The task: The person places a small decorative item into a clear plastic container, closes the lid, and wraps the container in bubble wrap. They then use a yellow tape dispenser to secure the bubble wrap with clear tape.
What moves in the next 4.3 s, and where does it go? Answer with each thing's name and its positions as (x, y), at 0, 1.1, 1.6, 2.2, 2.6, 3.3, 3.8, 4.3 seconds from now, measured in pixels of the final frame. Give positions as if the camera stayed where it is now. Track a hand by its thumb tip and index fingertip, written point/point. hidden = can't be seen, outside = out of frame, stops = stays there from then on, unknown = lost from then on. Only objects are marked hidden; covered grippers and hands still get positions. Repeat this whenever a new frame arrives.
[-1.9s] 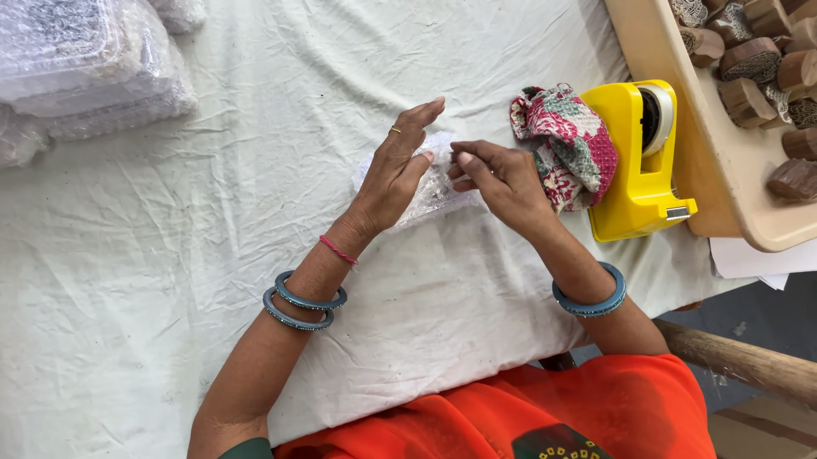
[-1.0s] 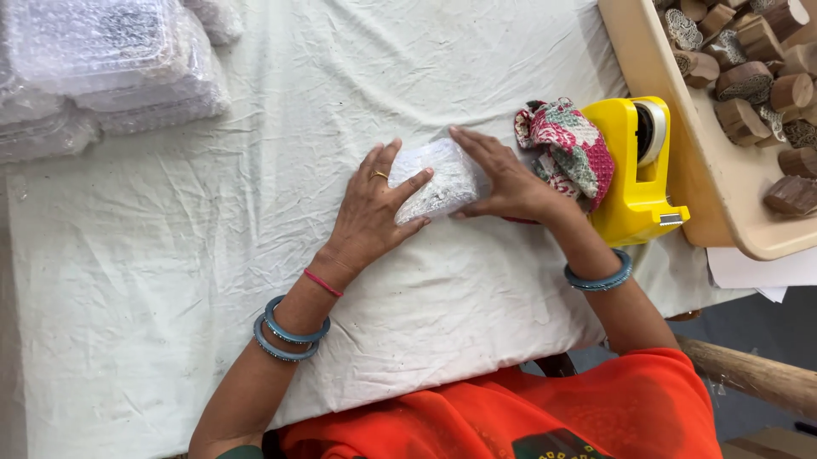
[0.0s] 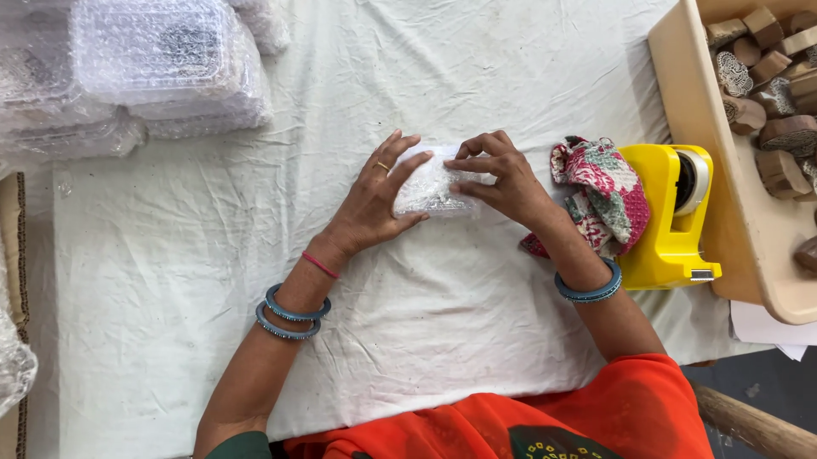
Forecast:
strip of clear tape: hidden hidden hidden hidden hidden hidden (724, 238) (708, 246)
left hand: (428, 220)/(438, 159) (430, 219)/(439, 177) (363, 177)/(362, 144) (400, 186)/(412, 170) (444, 217)/(448, 180) (445, 215)/(446, 182) stops
right hand: (451, 190)/(445, 164) (459, 195)/(456, 172) (456, 195)/(454, 177) (456, 197)/(453, 178) (456, 196)/(453, 179) (566, 183)/(570, 159) (743, 249)/(740, 244) (713, 259)/(710, 260)

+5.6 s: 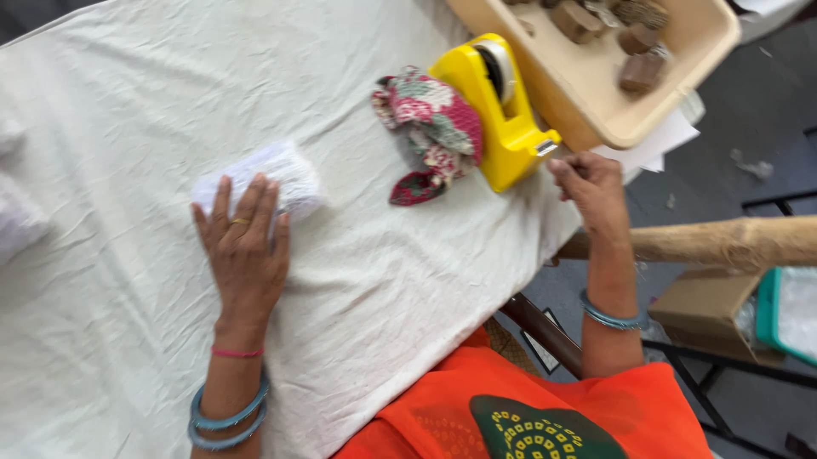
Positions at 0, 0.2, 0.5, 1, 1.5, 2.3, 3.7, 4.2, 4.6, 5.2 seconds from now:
strip of clear tape: (554, 161) (559, 165) (444, 170) (250, 162) (257, 167) (289, 157) hidden hidden hidden hidden
strip of clear tape: hidden hidden hidden hidden hidden hidden (539, 107) (550, 153) (532, 161) (283, 176)
left hand: (283, 214)/(274, 184) (279, 213)/(264, 180) (287, 219)/(272, 186) (288, 218)/(268, 185) (291, 216)/(271, 182) (305, 216)/(275, 181) (279, 215)/(263, 182) (290, 222)/(262, 183) (283, 220)/(250, 183) (289, 220)/(254, 182)
right hand: (552, 162)/(554, 167) (559, 175)/(565, 181) (446, 172)/(449, 174) (242, 158)/(261, 162) (253, 163)/(274, 161) (279, 170)/(318, 134) (560, 124)/(562, 134) (551, 161)/(551, 163) (525, 166)/(524, 165) (273, 170)/(288, 175)

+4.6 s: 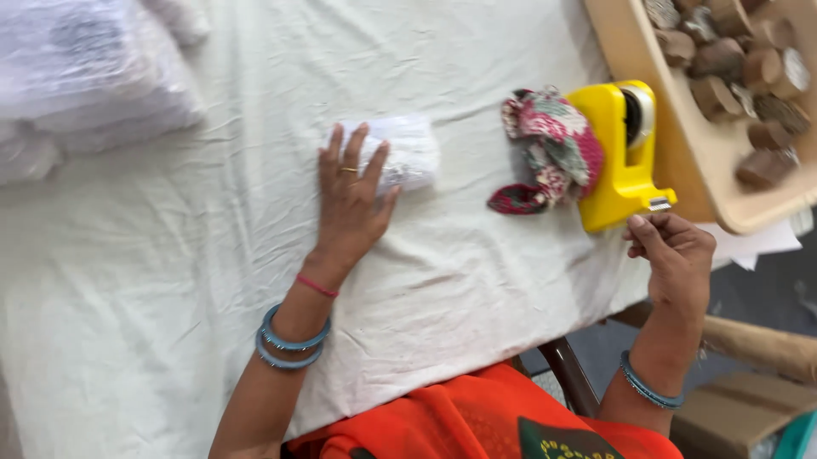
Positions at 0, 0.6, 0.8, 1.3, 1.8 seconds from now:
strip of clear tape: (642, 218) (410, 150) (411, 150) (409, 156) (412, 159)
right hand: (633, 220)/(631, 220) (406, 142)/(413, 150) (406, 142)/(415, 153) (405, 146)/(413, 154) (405, 158)/(434, 165)

